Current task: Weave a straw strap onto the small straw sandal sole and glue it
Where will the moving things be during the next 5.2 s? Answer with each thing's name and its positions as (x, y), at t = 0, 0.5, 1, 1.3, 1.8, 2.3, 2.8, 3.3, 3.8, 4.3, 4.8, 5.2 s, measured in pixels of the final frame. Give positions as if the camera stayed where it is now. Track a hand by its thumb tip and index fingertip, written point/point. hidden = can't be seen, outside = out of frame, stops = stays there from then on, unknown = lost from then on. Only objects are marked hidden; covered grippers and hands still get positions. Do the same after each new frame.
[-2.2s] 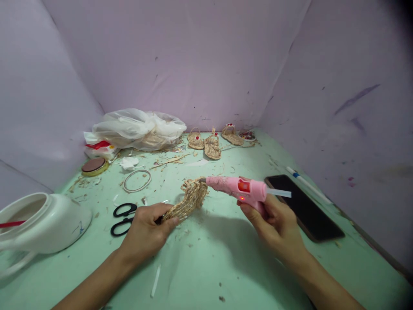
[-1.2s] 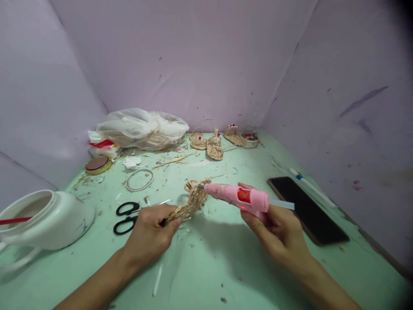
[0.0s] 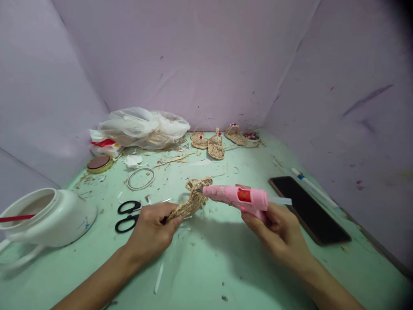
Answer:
pink hot glue gun: (241, 197) (241, 197) (240, 197) (240, 198) (250, 195) (236, 207) (234, 207) (234, 204) (234, 205) (233, 206) (253, 194) (247, 183)
right hand: (244, 213)/(238, 210) (244, 212)/(243, 217) (242, 213)/(239, 217) (244, 213)/(243, 219) (249, 213)/(249, 219) (243, 223)/(233, 200) (240, 222)/(230, 200) (240, 221)/(235, 219) (241, 223)/(230, 211) (240, 222)/(229, 202) (251, 211)/(244, 210) (249, 189)/(246, 194)

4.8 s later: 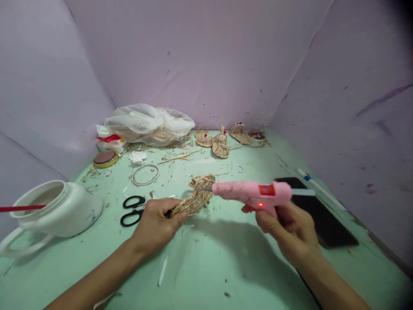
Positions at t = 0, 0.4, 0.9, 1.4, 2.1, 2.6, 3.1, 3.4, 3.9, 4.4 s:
small woven straw sandal: (195, 200) (195, 201) (200, 223) (199, 217) (202, 221) (203, 221) (200, 210) (193, 195) (205, 202) (196, 208)
pink hot glue gun: (259, 193) (252, 182) (232, 194) stops
left hand: (185, 213)/(184, 220) (185, 213)/(183, 217) (184, 229)/(184, 229) (186, 216)/(186, 195) (187, 221)/(195, 216) (190, 222)/(199, 217) (185, 212)/(190, 209) (181, 211)/(188, 209) (188, 237)/(198, 223) (189, 218)/(186, 219)
right hand: (257, 210)/(250, 209) (255, 188)/(251, 193) (233, 209)/(229, 188) (219, 207)/(217, 194) (216, 217)/(213, 205) (217, 217)/(215, 207) (211, 213)/(221, 191) (217, 207)/(224, 190) (223, 205)/(228, 191) (214, 210)/(226, 197)

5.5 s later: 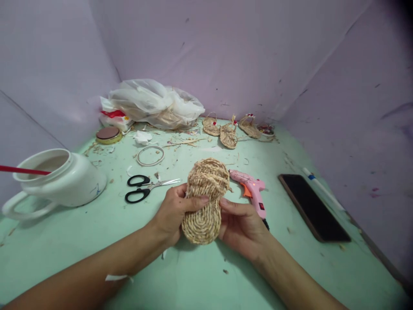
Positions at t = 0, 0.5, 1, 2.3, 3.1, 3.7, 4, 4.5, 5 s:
right hand: (219, 203)/(210, 194) (219, 200)/(215, 195) (218, 199)/(210, 191) (214, 202)/(224, 209) (214, 201)/(223, 211) (213, 202)/(216, 206) (214, 202)/(213, 204) (214, 202)/(221, 210) (213, 203)/(219, 210)

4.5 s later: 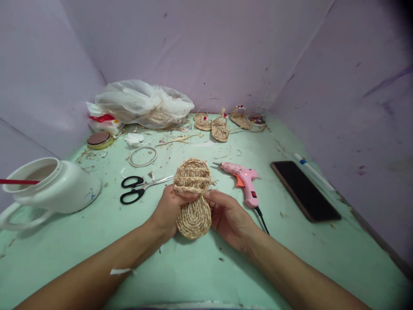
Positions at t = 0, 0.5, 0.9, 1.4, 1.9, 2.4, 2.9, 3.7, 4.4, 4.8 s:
small woven straw sandal: (193, 199) (193, 199) (192, 199) (179, 188) (192, 192) (204, 183) (200, 190) (192, 200) (199, 200) (197, 199)
left hand: (204, 196)/(203, 188) (203, 196)/(203, 188) (203, 196)/(203, 189) (185, 194)/(185, 188) (197, 191)/(200, 182) (193, 201)/(203, 185) (182, 198)/(188, 194) (172, 204)/(178, 207) (184, 197)/(167, 208) (177, 212)/(178, 209)
right hand: (204, 195)/(212, 202) (204, 196)/(211, 202) (203, 195)/(210, 203) (215, 187)/(218, 195) (229, 175)/(225, 177) (209, 197)/(212, 191) (211, 193)/(208, 185) (209, 198)/(209, 206) (214, 191)/(216, 177) (202, 216)/(199, 211)

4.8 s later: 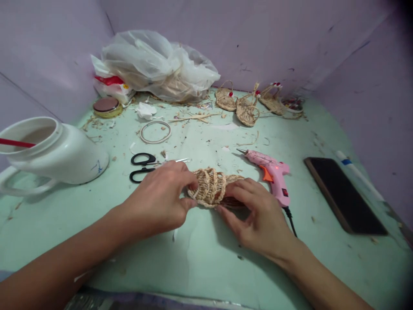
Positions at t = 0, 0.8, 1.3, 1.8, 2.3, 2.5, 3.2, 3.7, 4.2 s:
left hand: (194, 200)/(194, 195) (197, 200)/(195, 202) (197, 200)/(194, 203) (198, 200)/(196, 201) (200, 199)/(195, 200) (195, 200)/(198, 200) (190, 195)/(196, 203) (193, 185)/(192, 194) (191, 190)/(191, 166)
right hand: (222, 208)/(219, 201) (218, 206)/(216, 203) (218, 205)/(219, 202) (215, 207)/(219, 204) (214, 204)/(218, 202) (219, 206)/(219, 203) (217, 205)/(220, 204) (225, 208)/(220, 203) (240, 199)/(237, 182)

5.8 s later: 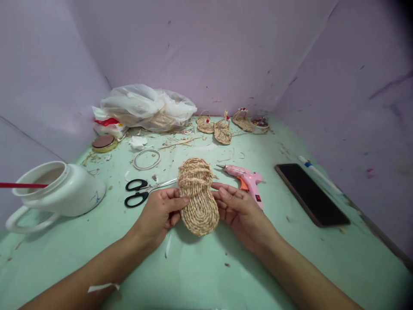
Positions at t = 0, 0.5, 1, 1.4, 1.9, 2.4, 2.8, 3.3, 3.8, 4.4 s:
small woven straw sandal: (197, 196) (195, 195) (196, 197) (196, 199) (198, 209) (194, 214) (183, 213) (196, 205) (195, 208) (190, 203)
left hand: (192, 199)/(181, 205) (188, 198)/(176, 206) (188, 198)/(178, 206) (187, 199)/(176, 205) (193, 205)/(189, 207) (203, 217)/(203, 207) (188, 209)/(185, 216) (180, 188)/(185, 210) (188, 204)/(194, 197) (190, 194)/(189, 189)
right hand: (219, 188)/(215, 189) (234, 180)/(235, 190) (242, 179)/(241, 190) (251, 176)/(256, 205) (219, 198)/(221, 182) (216, 204)/(222, 186) (240, 188)/(233, 173) (224, 196)/(228, 169) (209, 206)/(210, 188) (222, 185)/(214, 177)

